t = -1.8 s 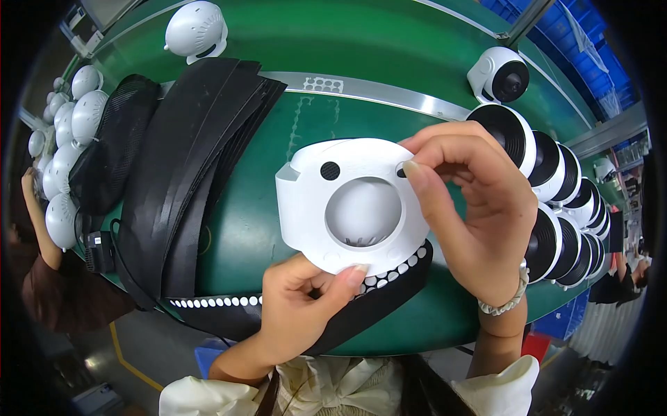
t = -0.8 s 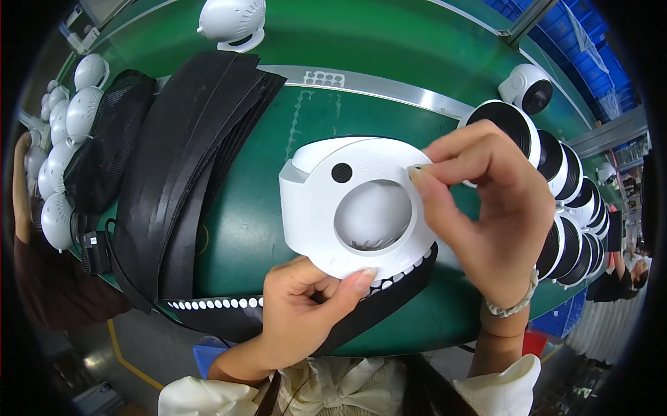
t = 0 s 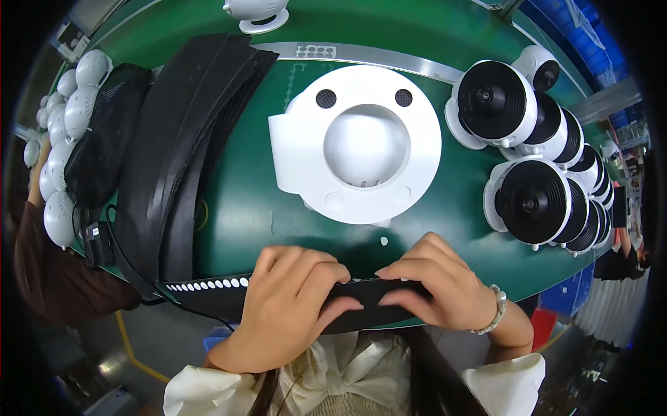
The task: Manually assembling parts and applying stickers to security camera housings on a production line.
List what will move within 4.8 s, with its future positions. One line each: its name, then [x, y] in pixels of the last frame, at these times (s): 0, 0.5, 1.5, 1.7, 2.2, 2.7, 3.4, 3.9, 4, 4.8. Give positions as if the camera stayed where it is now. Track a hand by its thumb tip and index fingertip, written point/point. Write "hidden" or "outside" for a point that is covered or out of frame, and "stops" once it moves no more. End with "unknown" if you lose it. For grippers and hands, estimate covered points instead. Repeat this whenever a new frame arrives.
black sticker sheet with white dots: [349, 302] [368, 307] [376, 312] [377, 314] [362, 302] [346, 298] [363, 295] [385, 263] [385, 261] [390, 317]
white round camera housing with ring base: [256, 11] [256, 11] [256, 11] [256, 11] [256, 11] [405, 14] hidden [626, 277] [613, 269] hidden
left hand: [352, 304]/[342, 275] [348, 309]/[361, 290] [368, 316]/[369, 299] [368, 319]/[364, 307] [344, 305]/[349, 295] [334, 278]/[336, 275] [317, 279]/[322, 271] [320, 259]/[315, 250] [319, 261]/[314, 252] [353, 316]/[350, 313]
right hand: [385, 296]/[387, 273] [383, 305]/[393, 290] [385, 331]/[400, 301] [383, 336]/[399, 303] [409, 287]/[424, 261] outside unknown

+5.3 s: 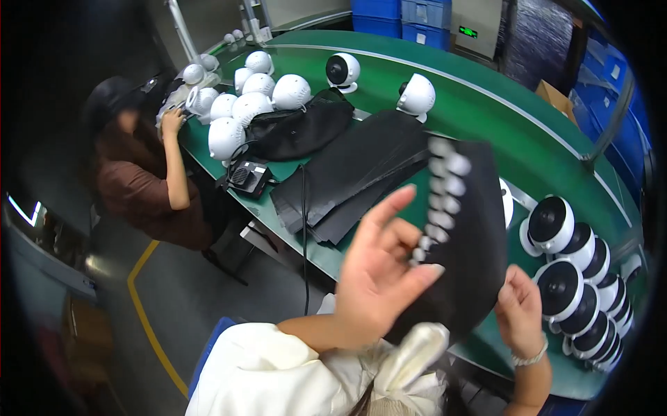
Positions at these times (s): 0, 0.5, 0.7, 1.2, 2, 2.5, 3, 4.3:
white round camera housing with ring base: [507, 203] [507, 203] [507, 203] [507, 203] [507, 203] [507, 203] [507, 203] [476, 203]
black sticker sheet with white dots: [459, 250] [417, 299] [431, 304] [434, 302] [479, 301] [481, 291] [485, 281] [480, 277]
left hand: [440, 273]/[415, 195] [385, 314]/[391, 315] [377, 331]/[380, 337] [376, 316]/[386, 303] [407, 324]/[421, 308] [414, 307]/[433, 291] [415, 294]/[438, 281] [441, 274]/[441, 258]
right hand: [495, 290]/[496, 288] [442, 309]/[451, 294] [404, 336]/[415, 309] [397, 330]/[406, 312] [426, 335]/[442, 325] [447, 333]/[444, 306] [447, 311]/[444, 302] [471, 235]/[490, 205]

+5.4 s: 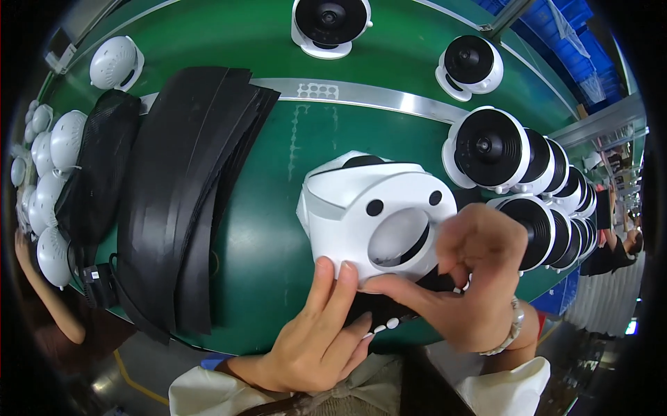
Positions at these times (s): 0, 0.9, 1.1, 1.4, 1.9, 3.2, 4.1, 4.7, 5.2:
white round camera housing with ring base: [380, 222] [377, 225] [368, 229] [376, 225] [384, 225] [374, 222] outside [418, 37] [493, 64]
black sticker sheet with white dots: [401, 307] [450, 258] stops
white round camera housing with ring base: [470, 67] [507, 66] [538, 66] [491, 62] [443, 121] [429, 121] stops
left hand: [363, 328]/[358, 311] [354, 322]/[357, 311] [349, 330]/[351, 319] [350, 324]/[349, 312] [357, 325]/[354, 311] [359, 324]/[355, 307] [354, 333]/[355, 324] stops
right hand: [398, 269]/[452, 209] [534, 61]/[517, 59] [562, 53]/[546, 47] [531, 49]/[487, 9] [460, 124]/[451, 37] [423, 268]/[452, 246] [405, 13]/[405, 11] [400, 82]/[402, 56] outside

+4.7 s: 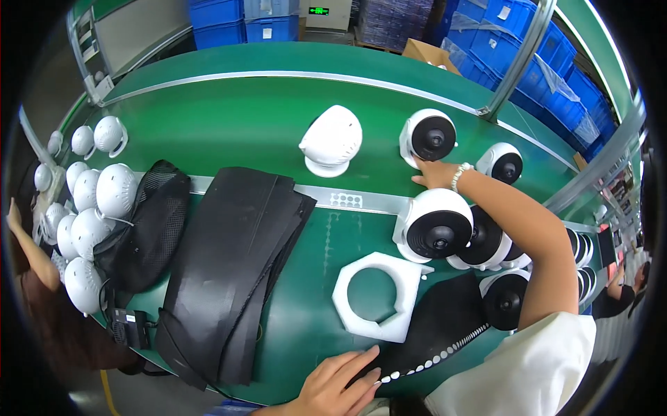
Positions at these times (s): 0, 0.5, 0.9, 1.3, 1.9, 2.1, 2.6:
white round camera housing with ring base: [428, 138] [487, 165] stops
black sticker sheet with white dots: [438, 328] [438, 328] [448, 321] [441, 335] [381, 356] [392, 372] [392, 372]
white round camera housing with ring base: [331, 140] [331, 140] [359, 145] [313, 183] outside [389, 386] [390, 338]
left hand: [374, 382]/[375, 373] [373, 383]/[377, 372] [389, 373]/[398, 354] [393, 374]/[386, 371] [339, 400]/[325, 369] [349, 364]/[324, 348] [354, 289]/[345, 261]
right hand: [413, 180]/[415, 154] [364, 104]/[392, 97] [369, 103]/[390, 107] [405, 94]/[376, 97] [446, 267]/[376, 212] [432, 218]/[367, 239] [449, 246]/[440, 209]

